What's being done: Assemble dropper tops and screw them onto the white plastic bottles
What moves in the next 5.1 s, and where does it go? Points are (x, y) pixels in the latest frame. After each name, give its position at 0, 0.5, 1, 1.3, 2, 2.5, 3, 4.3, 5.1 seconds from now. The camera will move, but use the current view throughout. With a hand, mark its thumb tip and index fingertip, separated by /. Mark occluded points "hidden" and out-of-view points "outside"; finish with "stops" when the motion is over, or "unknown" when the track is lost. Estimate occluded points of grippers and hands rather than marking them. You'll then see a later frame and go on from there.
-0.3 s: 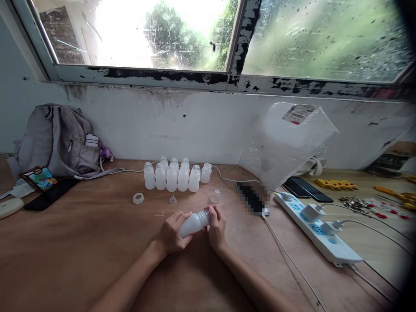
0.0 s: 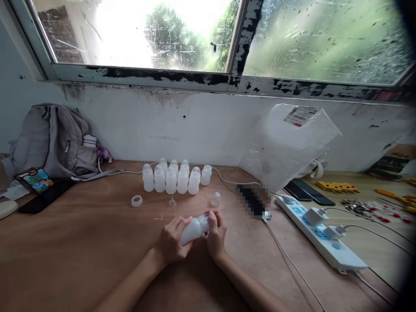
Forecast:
white plastic bottle: (194, 230) (191, 226) (199, 181) (200, 147) (196, 166) stops
clear plastic cap: (208, 223) (206, 219) (220, 180) (215, 141) hidden hidden hidden hidden hidden
white screw collar ring: (136, 201) (136, 201) (136, 201) (136, 201) (136, 201) (136, 201) (136, 201) (180, 214) (187, 217)
clear silicone dropper tip: (172, 203) (172, 203) (172, 203) (172, 203) (172, 203) (172, 203) (177, 202) (191, 214) (188, 217)
left hand: (193, 239)/(194, 220) (190, 233)/(191, 216) (174, 209)/(172, 198) (170, 207)/(172, 201) (171, 212)/(175, 204) (169, 213)/(172, 204) (157, 207)/(158, 198) (182, 222)/(183, 209) (185, 223)/(188, 213)
right hand: (211, 213)/(206, 217) (208, 211)/(204, 212) (226, 179)/(224, 174) (209, 140)/(211, 136) (190, 165)/(196, 162) (181, 180)/(178, 177) (179, 205)/(178, 202) (192, 218)/(190, 210) (188, 218)/(189, 210)

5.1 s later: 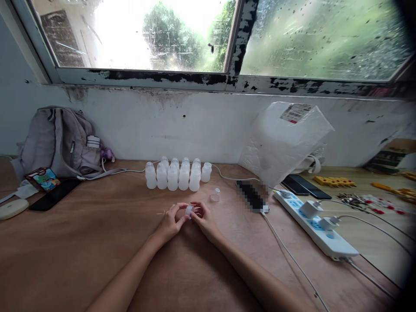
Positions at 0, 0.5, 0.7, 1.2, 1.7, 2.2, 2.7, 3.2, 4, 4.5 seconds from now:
left hand: (187, 216)/(189, 207) (186, 215)/(189, 208) (186, 217)/(188, 208) (186, 218)/(188, 213) (183, 217)/(188, 211) (184, 212)/(187, 211) (185, 212)/(186, 215) (185, 214)/(186, 214) (184, 218)/(187, 212) (185, 217)/(186, 211)
right hand: (190, 212)/(191, 204) (189, 213)/(188, 208) (189, 215)/(187, 208) (189, 216)/(187, 212) (189, 214)/(189, 215) (190, 212)/(186, 213) (189, 211)/(187, 217) (189, 212)/(187, 215) stops

